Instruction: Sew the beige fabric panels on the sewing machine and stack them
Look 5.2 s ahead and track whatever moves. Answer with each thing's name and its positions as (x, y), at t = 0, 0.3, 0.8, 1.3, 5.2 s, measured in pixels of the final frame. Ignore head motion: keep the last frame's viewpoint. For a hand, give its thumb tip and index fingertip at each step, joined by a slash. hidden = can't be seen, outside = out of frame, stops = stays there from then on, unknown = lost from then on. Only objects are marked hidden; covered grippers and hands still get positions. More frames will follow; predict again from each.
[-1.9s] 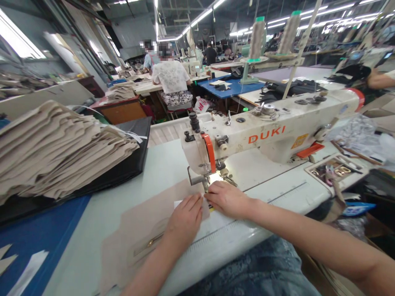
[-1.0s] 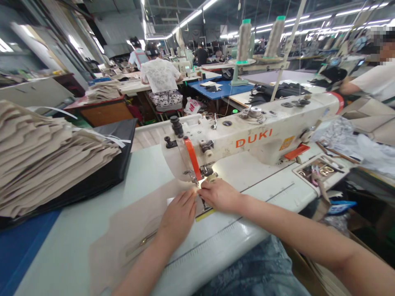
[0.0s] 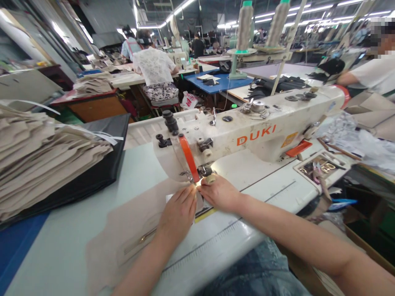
beige zippered fabric panel: (146, 227) (145, 228) (145, 220) (116, 277) hidden
white label strip: (181, 195) (181, 194) (180, 188) (169, 226) hidden
left hand: (195, 200)/(201, 191) (195, 199)/(199, 190) (192, 195)/(195, 188) (161, 229)/(169, 225) unknown
right hand: (199, 192)/(203, 195) (200, 194)/(202, 196) (201, 195)/(202, 197) (193, 239)/(186, 238) (195, 245)/(189, 240)

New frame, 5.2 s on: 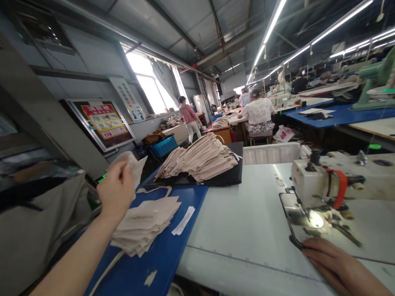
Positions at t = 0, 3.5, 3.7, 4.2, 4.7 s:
beige zippered fabric panel: (128, 169) (257, 222) (253, 229) (256, 233) (256, 233)
left hand: (127, 166)/(127, 162) (260, 240)/(263, 227) (259, 244)/(259, 228) (218, 228)/(221, 219) (186, 219)/(189, 223)
right hand: (310, 264)/(300, 255) (298, 270)/(293, 262) (303, 264)/(291, 254) (312, 274)/(296, 256) (310, 272)/(296, 256)

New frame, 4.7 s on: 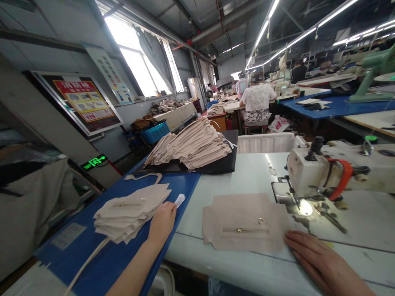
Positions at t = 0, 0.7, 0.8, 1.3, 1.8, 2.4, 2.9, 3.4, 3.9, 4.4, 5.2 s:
beige zippered fabric panel: (247, 223) (247, 223) (247, 223) (247, 223) (248, 218) (249, 215) (249, 216) (249, 216) (256, 208) (259, 207) (260, 206)
white label strip: (175, 206) (170, 199) (178, 199) (274, 214) (275, 213) (274, 207) (273, 207) (273, 208) (281, 201) (283, 201) (284, 199)
left hand: (175, 207)/(178, 211) (170, 199)/(171, 201) (182, 197)/(182, 197) (274, 214)/(279, 220) (278, 216)/(287, 222) (281, 213)/(288, 218) (281, 215)/(289, 218) (289, 220)/(292, 217) (296, 210)/(298, 207) (300, 211)/(304, 207) (300, 210)/(302, 206)
right hand: (295, 257)/(283, 242) (296, 255)/(283, 243) (296, 254)/(281, 244) (300, 260)/(287, 241) (300, 247)/(289, 237) (300, 247)/(288, 235) (301, 247)/(289, 236) (296, 221)/(291, 217) (301, 209)/(299, 209) (304, 209)/(303, 212) (304, 210)/(302, 212)

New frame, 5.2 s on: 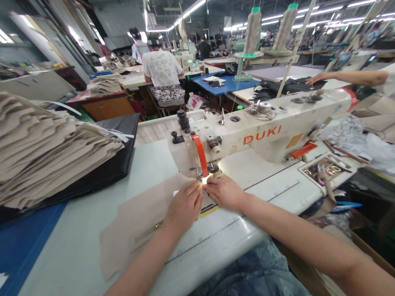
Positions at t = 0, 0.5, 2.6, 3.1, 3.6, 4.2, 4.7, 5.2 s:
beige zippered fabric panel: (153, 220) (152, 216) outside hidden hidden hidden hidden hidden
beige zippered fabric panel: outside outside outside hidden hidden outside (117, 279) (137, 264)
left hand: (201, 195)/(204, 188) (198, 188)/(201, 184) outside outside unknown

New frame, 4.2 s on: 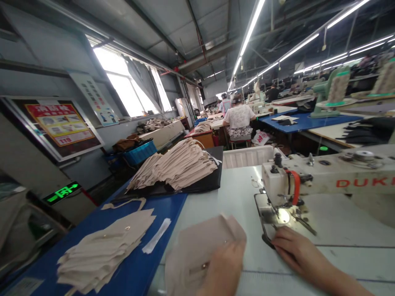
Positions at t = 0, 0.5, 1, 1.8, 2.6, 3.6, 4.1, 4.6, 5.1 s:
beige zippered fabric panel: (202, 257) (221, 249) (232, 247) (230, 245) (230, 245) (230, 245) (228, 239) stops
white label strip: (157, 235) (157, 235) (157, 235) (158, 235) (153, 235) (258, 227) stops
left hand: (237, 250)/(244, 249) (241, 250)/(239, 229) (218, 242)/(223, 230) (157, 239)/(161, 242) (150, 238)/(153, 238) (253, 230)/(260, 233) (260, 229)/(267, 234) (263, 230)/(270, 235) (262, 231)/(271, 233)
right hand: (275, 246)/(270, 251) (275, 246)/(268, 246) (269, 263)/(262, 257) (270, 263)/(263, 255) (271, 263)/(264, 256) (280, 272)/(270, 256) stops

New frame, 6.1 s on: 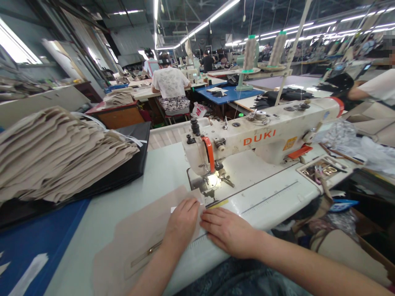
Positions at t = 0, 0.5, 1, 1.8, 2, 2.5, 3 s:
beige zippered fabric panel: (147, 238) (151, 240) (157, 229) (165, 214) (165, 217) (166, 212) (166, 212)
white label strip: (185, 206) (186, 208) (189, 198) (194, 189) stops
left hand: (192, 209)/(201, 206) (194, 211)/(202, 205) (199, 201)/(203, 195) (203, 192)/(208, 187) stops
right hand: (207, 238)/(199, 227) (206, 210)/(203, 207) (207, 198)/(206, 198) (209, 190)/(210, 190) stops

